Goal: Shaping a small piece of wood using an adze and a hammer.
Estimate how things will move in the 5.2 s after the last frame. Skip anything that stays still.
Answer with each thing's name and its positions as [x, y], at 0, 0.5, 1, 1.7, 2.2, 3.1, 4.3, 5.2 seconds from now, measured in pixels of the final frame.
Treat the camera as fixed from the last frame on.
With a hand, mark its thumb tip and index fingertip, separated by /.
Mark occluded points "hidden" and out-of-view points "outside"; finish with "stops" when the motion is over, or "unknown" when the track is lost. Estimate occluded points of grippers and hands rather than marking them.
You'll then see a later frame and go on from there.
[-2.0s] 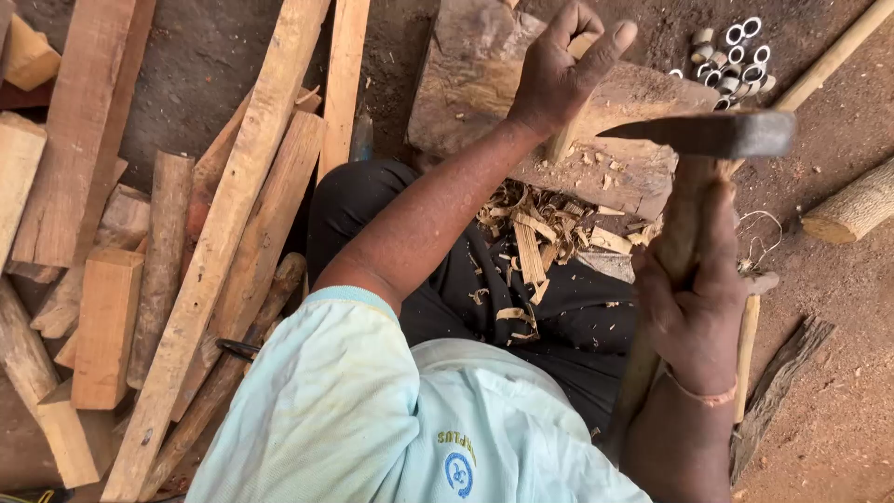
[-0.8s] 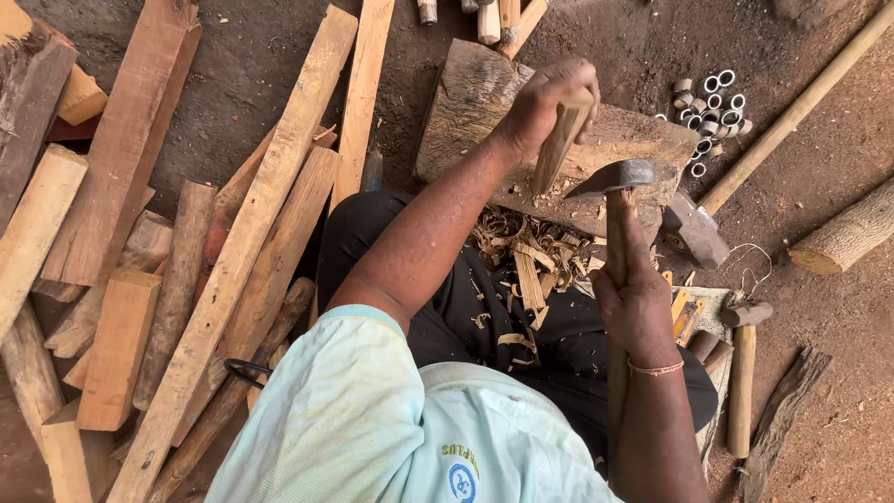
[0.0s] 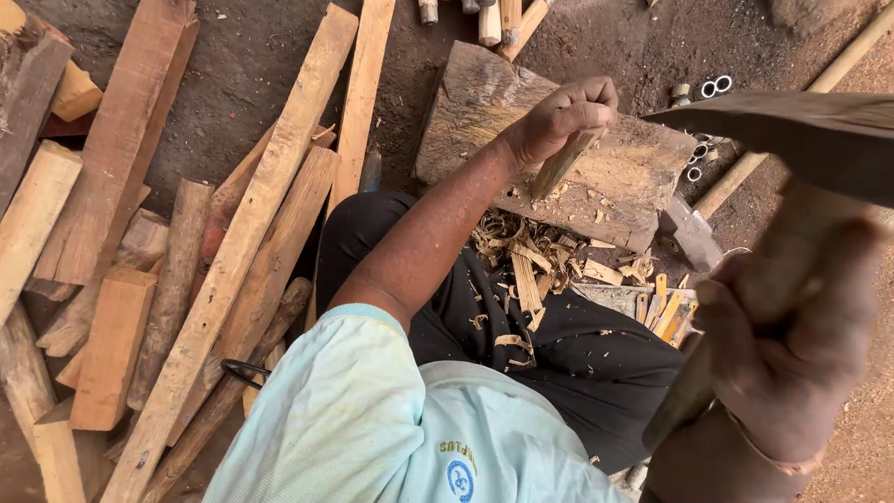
adze with wooden handle: [789, 238] [822, 248] [776, 239] [632, 220] [619, 222] [592, 245] [650, 224] [622, 275]
small faceted wooden handle blank: [567, 156] [563, 160] [562, 152] [567, 144] [563, 140] [561, 148] [557, 131] [572, 119]
left hand: [607, 116]/[602, 122] [604, 118]/[599, 124] [600, 103]/[598, 111] [600, 102]/[598, 108] [598, 100]/[593, 109] [592, 100]/[591, 111] [608, 85]/[587, 86] [619, 125]/[594, 63]
right hand: [701, 294]/[818, 244] [714, 305]/[847, 251] [692, 290]/[822, 227] [611, 264]/[651, 181] [601, 269]/[632, 187] [581, 277]/[605, 201] [616, 277]/[667, 200] [609, 268]/[640, 216]

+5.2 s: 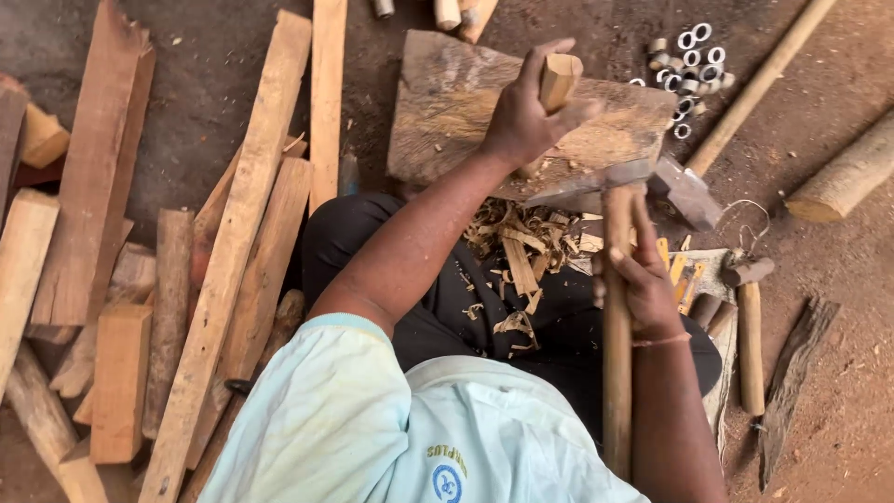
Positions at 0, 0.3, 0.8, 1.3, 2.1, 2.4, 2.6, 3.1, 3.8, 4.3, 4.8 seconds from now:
adze with wooden handle: [617, 258] [637, 285] stops
small faceted wooden handle blank: [549, 105] [542, 69] [559, 60] [558, 88] [663, 297] [652, 340] [620, 271] [278, 104] hidden hidden [490, 79]
small metal ferrule ring: hidden hidden hidden [814, 183] hidden hidden hidden [684, 238] [642, 228] [626, 246] [653, 231]
left hand: [596, 106]/[566, 44] [585, 63]/[562, 35] [595, 59]/[571, 33] [587, 94]/[569, 67] [668, 320]/[684, 295] [640, 362]/[675, 326] [628, 309]/[624, 273] [236, 71]/[277, 67] unknown
right hand: [604, 252]/[632, 196] [678, 218]/[711, 189] [683, 142]/[708, 139] [814, 193]/[796, 169] [685, 313]/[654, 295] [668, 320]/[648, 309] [694, 321]/[689, 300] [678, 234]/[690, 218] [637, 241]/[643, 216] [624, 263]/[629, 231] [656, 229]/[654, 216]

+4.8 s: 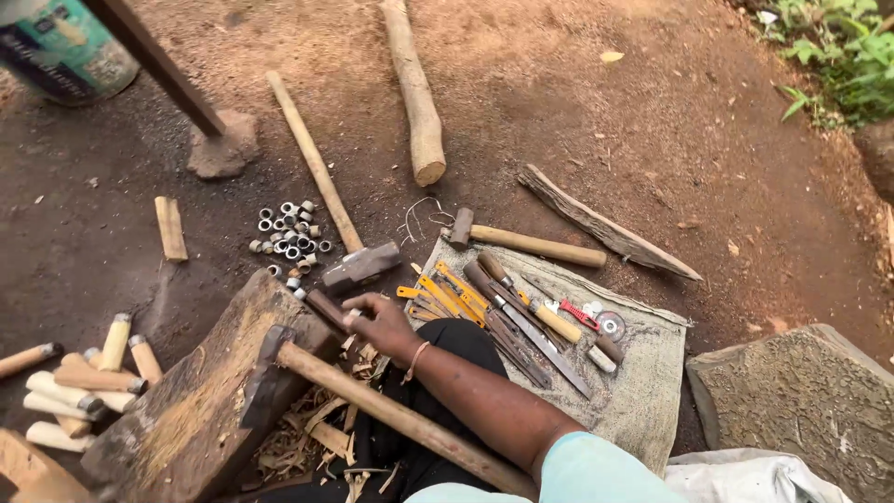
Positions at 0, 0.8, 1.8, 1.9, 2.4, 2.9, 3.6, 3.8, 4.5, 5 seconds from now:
adze with wooden handle: [349, 388] [349, 388] [349, 388] [349, 388] [349, 388] [349, 388] [349, 388] [349, 388] [271, 389] [244, 428]
small faceted wooden handle blank: [31, 468] [121, 383] [154, 385] [157, 383] [152, 388] [156, 387] [151, 384] [157, 383] [164, 399] [135, 446]
small metal ferrule ring: [355, 316] [231, 401] [218, 398] [217, 398] [216, 395] [225, 366] [386, 234] [383, 249] stops
left hand: [69, 468]/[78, 446] [75, 383]/[101, 355] [106, 377]/[144, 354] [108, 374]/[145, 353] [116, 375]/[138, 359] [116, 375]/[140, 362] [107, 376]/[141, 357] [112, 375]/[147, 355] [108, 396]/[146, 370] [68, 449]/[93, 429]
right hand: [345, 319]/[345, 309] [241, 406]/[235, 383] [222, 389]/[217, 380] [222, 389]/[215, 381] [217, 391]/[216, 380] [231, 363]/[229, 355] [393, 239]/[391, 228] [385, 240]/[378, 223] [301, 415]/[241, 374] [284, 449]/[214, 425]

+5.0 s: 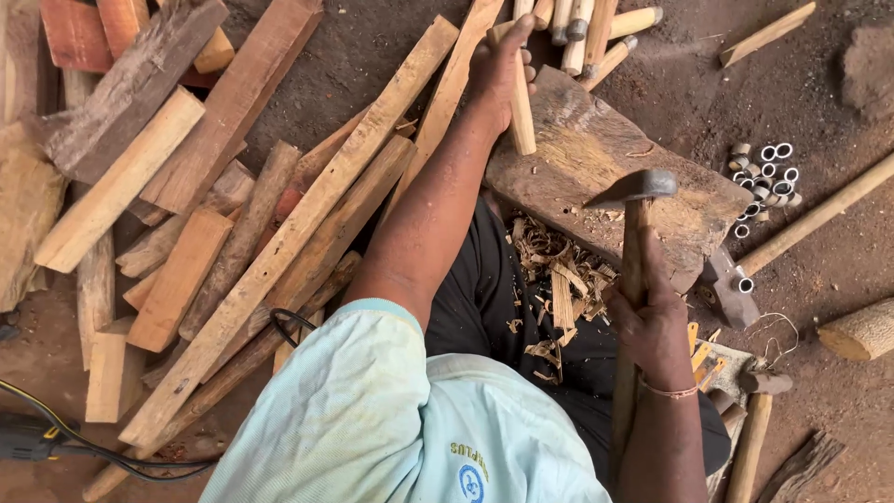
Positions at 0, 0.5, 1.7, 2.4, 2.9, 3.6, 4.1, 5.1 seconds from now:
adze with wooden handle: [634, 251] [513, 167] [528, 148] [589, 152] [600, 156] [543, 158] [526, 169] [575, 163]
left hand: [524, 27]/[524, 33] [523, 58]/[508, 51] [525, 45]/[515, 36] [534, 43]/[516, 40] [533, 55]/[523, 49] [531, 42]/[520, 44] [530, 45]/[519, 39] [530, 45]/[516, 35]
right hand: [615, 296]/[650, 228] [549, 233]/[575, 156] [579, 225]/[619, 144] [626, 256]/[705, 189] [646, 253]/[729, 182] [597, 243]/[649, 172] [582, 246]/[605, 178] [632, 244]/[712, 181]

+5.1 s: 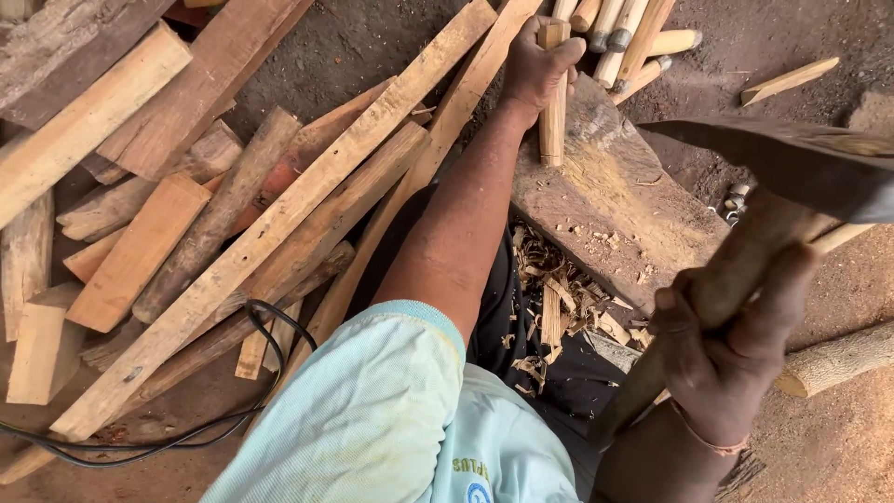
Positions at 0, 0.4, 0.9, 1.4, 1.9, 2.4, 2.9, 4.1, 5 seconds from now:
adze with wooden handle: [757, 245] [651, 210] [670, 215] [651, 218] [680, 214] [636, 208] [627, 216] [797, 256] [610, 209]
small faceted wooden handle blank: [552, 95] [555, 100] [554, 97] [551, 103] [557, 89] [566, 95] [571, 98] [572, 96] [551, 92]
left hand: [584, 45]/[568, 28] [578, 35]/[565, 28] [589, 45]/[577, 35] [588, 37]/[567, 25] [598, 28]/[574, 17] [599, 43]/[587, 30] [597, 37]/[587, 20] [606, 25]/[591, 26] [582, 29]/[568, 21]
right hand: [673, 290]/[803, 259] [608, 265]/[675, 195] [623, 261]/[698, 193] [606, 265]/[672, 198] [632, 268]/[713, 202] [603, 261]/[664, 187] [595, 260]/[646, 187] [705, 311]/[847, 291] [585, 257]/[643, 187]

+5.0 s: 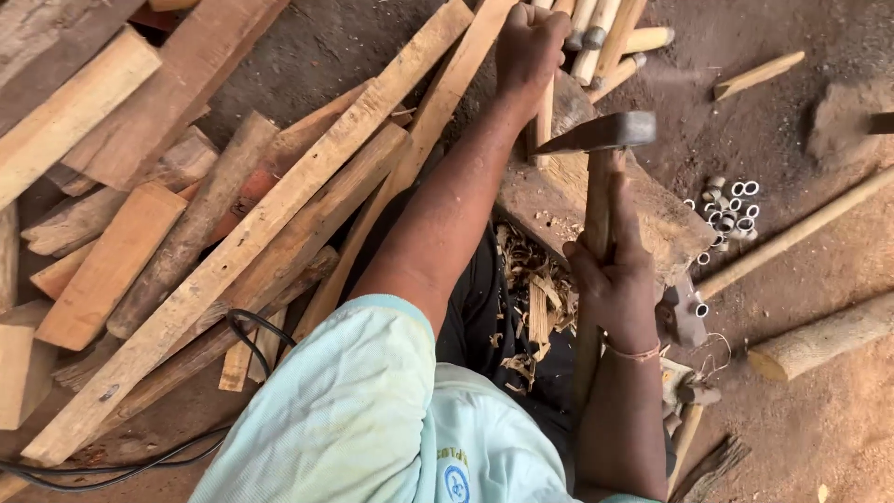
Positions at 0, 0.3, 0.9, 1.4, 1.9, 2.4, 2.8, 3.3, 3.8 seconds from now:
adze with wooden handle: [601, 207] [746, 260] [601, 214] [722, 237] [680, 236] [673, 262] [696, 260] [705, 294] [704, 293]
small faceted wooden handle blank: [542, 98] [548, 103] [550, 98] [547, 97] [547, 100] [604, 112] [664, 161] [677, 203] [680, 199]
left hand: [570, 36]/[557, 29] [575, 29]/[564, 38] [575, 30]/[565, 33] [562, 20]/[565, 34] [564, 26]/[573, 43] [677, 72]/[661, 49] [715, 176]/[695, 153] [724, 226]/[725, 200] [728, 219]/[723, 199]
right hand: [578, 255]/[631, 184] [660, 305]/[783, 274] [601, 259]/[652, 188] [651, 288]/[747, 230] [629, 280]/[705, 224] [633, 286]/[692, 235] [654, 280]/[719, 247] outside unknown

